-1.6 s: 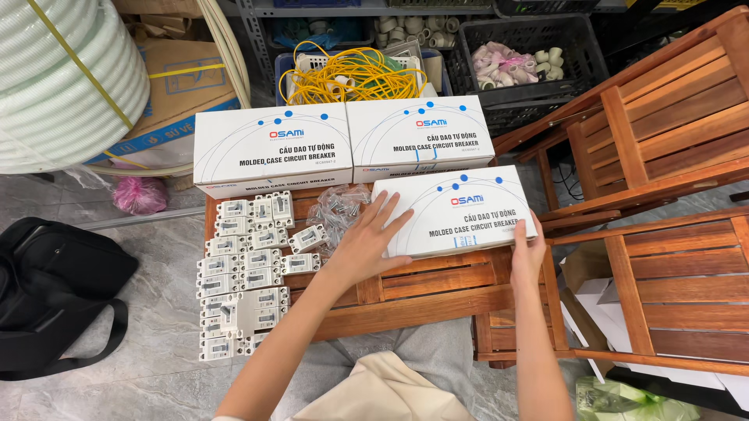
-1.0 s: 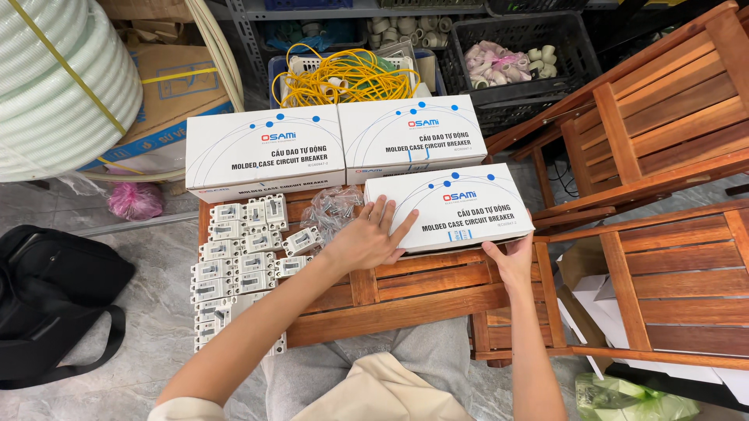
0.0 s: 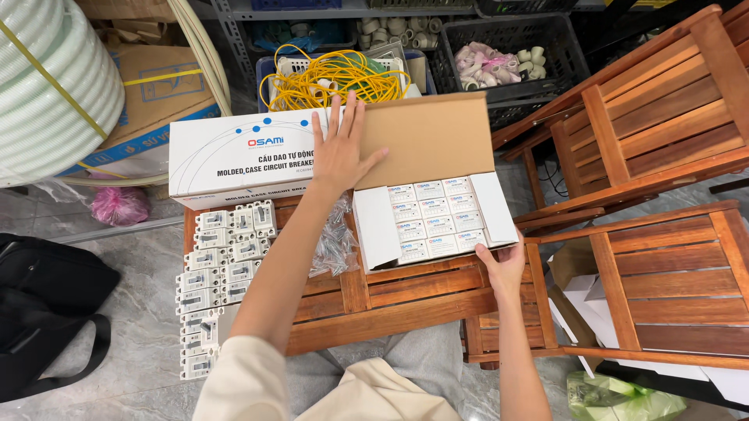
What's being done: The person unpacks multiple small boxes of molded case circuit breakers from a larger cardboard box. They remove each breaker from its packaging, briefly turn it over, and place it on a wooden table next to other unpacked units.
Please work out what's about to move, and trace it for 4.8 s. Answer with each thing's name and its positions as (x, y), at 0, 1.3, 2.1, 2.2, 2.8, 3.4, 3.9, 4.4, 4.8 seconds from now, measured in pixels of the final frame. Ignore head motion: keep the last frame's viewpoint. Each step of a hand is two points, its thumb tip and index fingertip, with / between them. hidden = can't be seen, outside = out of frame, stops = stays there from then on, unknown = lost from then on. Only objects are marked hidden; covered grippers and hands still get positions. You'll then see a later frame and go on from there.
left hand: (388, 146)/(361, 102) (346, 242)/(344, 224) (397, 206)/(371, 158) (399, 207)/(372, 159) (382, 191)/(371, 161) (354, 257)/(340, 240) (350, 261)/(341, 243) (356, 269)/(342, 250) (353, 267)/(341, 249)
right hand: (473, 246)/(508, 223) (516, 220)/(513, 224) (508, 221)/(513, 214) (508, 221)/(513, 214) (514, 222)/(528, 210) (422, 253)/(432, 229) (391, 255)/(398, 230) (383, 257)/(386, 232) (388, 248)/(383, 227)

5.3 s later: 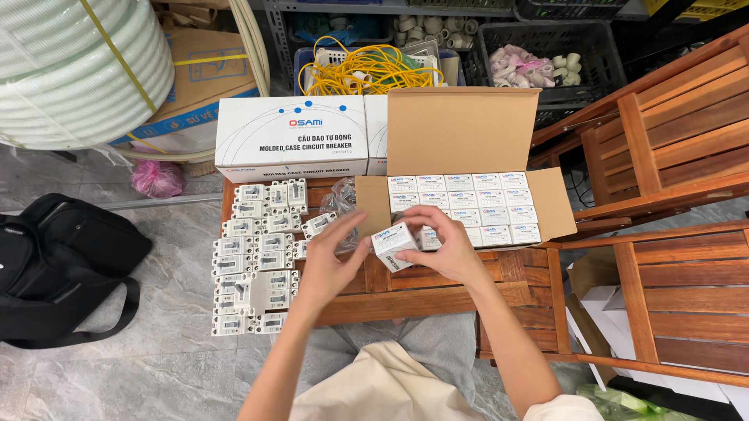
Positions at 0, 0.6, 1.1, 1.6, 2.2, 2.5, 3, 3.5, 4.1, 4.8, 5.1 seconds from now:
small white breaker box: (394, 246) (397, 264) (395, 281) (386, 284) (368, 283) (366, 283) (371, 281) (380, 282) stops
left hand: (368, 241)/(369, 215) (376, 274)/(385, 240) (376, 287)/(388, 257) (358, 252)/(376, 248) (366, 299)/(363, 264) (364, 299)/(356, 268) (375, 297)/(364, 266) (383, 300)/(372, 267) (375, 289)/(364, 256) (351, 275)/(363, 260) (351, 274)/(362, 259)
right hand: (399, 260)/(406, 212) (395, 272)/(392, 239) (393, 288)/(388, 254) (386, 291)/(396, 249) (375, 288)/(387, 269) (393, 275)/(386, 260) (411, 269)/(408, 242) (396, 282)/(392, 261) (394, 284)/(390, 260) (389, 285)/(387, 265) (398, 286)/(395, 267)

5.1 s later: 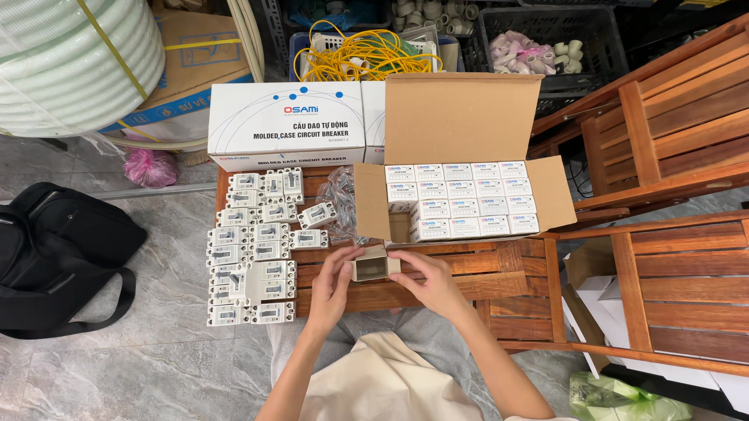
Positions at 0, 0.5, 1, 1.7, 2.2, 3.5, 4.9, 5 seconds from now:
white circuit breaker: (316, 215) (316, 215) (316, 217) (318, 207) (352, 231) (376, 250) (371, 263) (371, 262)
left hand: (346, 263)/(357, 248) (340, 260)/(351, 240) (323, 229)/(314, 210) (323, 222)/(312, 197) (369, 249)/(343, 213) (361, 275)/(354, 245) (359, 210)/(360, 188) (359, 213)/(359, 195)
right hand: (393, 275)/(390, 256) (391, 271)/(400, 245) (388, 284)/(401, 259) (392, 245)/(394, 219) (371, 236)/(367, 212) (387, 255)/(388, 232) (373, 271)/(371, 256) (373, 272)/(371, 255)

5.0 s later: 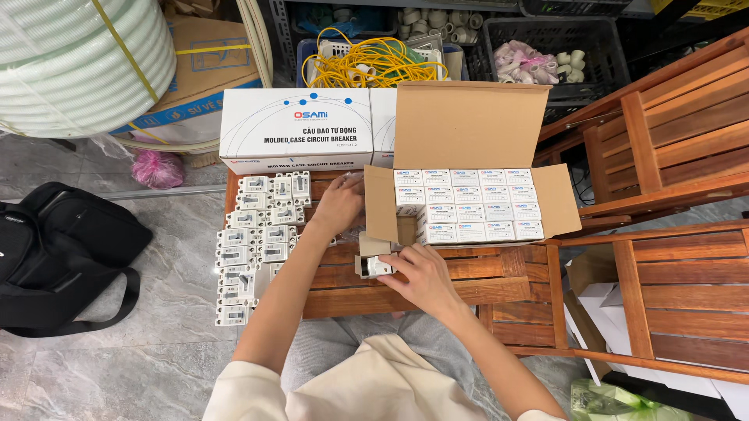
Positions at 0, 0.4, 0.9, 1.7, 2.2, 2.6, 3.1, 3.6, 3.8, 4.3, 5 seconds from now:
small white breaker box: (374, 263) (375, 262) (376, 261) (375, 264) (376, 267) (376, 267) (376, 267) (368, 263) (370, 263) (370, 270) (352, 279)
small clear bag of screws: hidden hidden hidden (335, 217) (373, 254) (381, 247) (373, 263) (364, 269) (367, 266) (360, 276) hidden
left hand: (366, 217)/(366, 200) (352, 212)/(352, 190) (345, 204)/(347, 187) (338, 210)/(339, 204) (376, 241)/(372, 231) (377, 252)/(373, 240) (357, 262)/(347, 254) (353, 268)/(356, 263) (353, 266)/(355, 262) (350, 276)/(350, 273) (342, 282)/(335, 268)
right hand: (381, 275)/(380, 259) (375, 291)/(384, 251) (378, 287)/(385, 253) (389, 262)/(387, 250) (380, 251)/(377, 235) (387, 249)/(380, 236) (380, 262)/(376, 258) (369, 269)/(369, 266) (370, 269)/(374, 263) (395, 262)/(392, 250) (360, 282)/(360, 261)

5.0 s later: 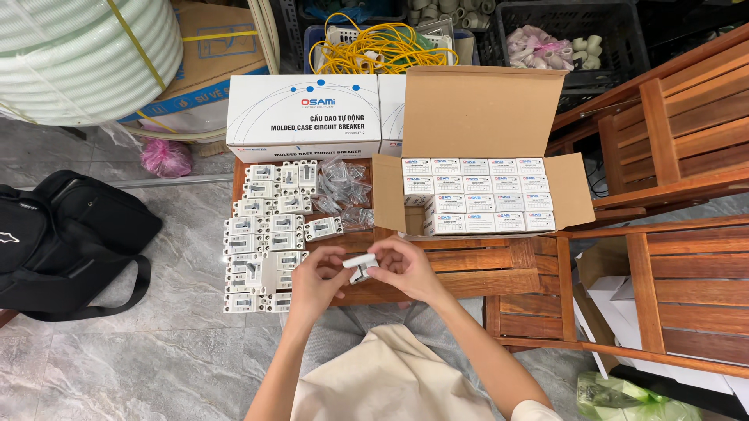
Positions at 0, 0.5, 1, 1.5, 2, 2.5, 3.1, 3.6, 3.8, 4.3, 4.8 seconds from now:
small white breaker box: (360, 268) (362, 266) (362, 266) (361, 266) (356, 266) (361, 267) (365, 268) (435, 254) stops
small white breaker box: (418, 185) (418, 185) (418, 185) (418, 185) (418, 185) (418, 185) (418, 185) (418, 185) (418, 185) (418, 186) (402, 219)
left hand: (351, 271)/(343, 257) (343, 276)/(348, 263) (352, 280)/(356, 274) (352, 281)/(356, 276) (346, 279)/(348, 280) (349, 281)/(354, 280) (353, 283)/(362, 276) (366, 287)/(366, 277) (365, 286)/(366, 277) (369, 282)/(372, 277) (366, 263)/(367, 248)
right hand: (368, 272)/(369, 250) (372, 272)/(371, 266) (375, 275)/(370, 272) (373, 277)/(368, 274) (369, 274)/(362, 272) (374, 275)/(367, 274) (377, 276)/(369, 276) (448, 267)/(447, 258) (447, 258)/(457, 245) (422, 199)/(422, 179) (402, 236)/(401, 195)

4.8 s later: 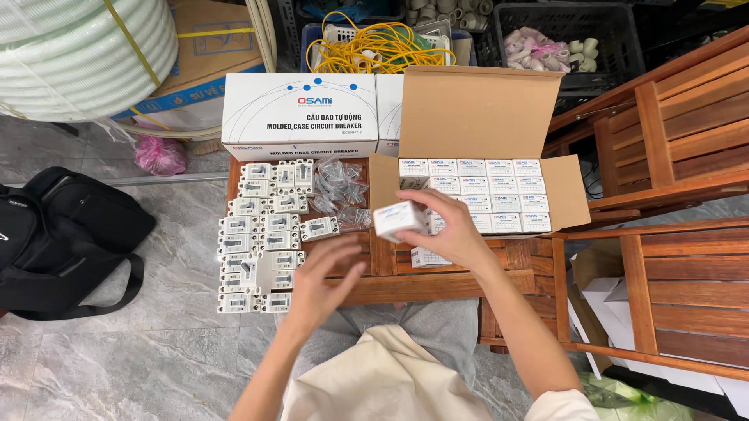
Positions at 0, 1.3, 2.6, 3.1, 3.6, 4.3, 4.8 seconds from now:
small white breaker box: (399, 220) (358, 256) (354, 244) (355, 247) (353, 254) (359, 259) (363, 256)
left hand: (362, 264)/(363, 250) (352, 269)/(358, 255) (342, 225)/(358, 220) (359, 250)/(351, 228) (338, 252)/(349, 228) (332, 258)/(344, 244) (337, 254)/(349, 239)
right hand: (399, 238)/(398, 196) (347, 284)/(375, 241) (346, 263)/(369, 235) (346, 273)/(374, 250) (356, 273)/(344, 259) (356, 285)/(381, 252) (372, 276)/(388, 254)

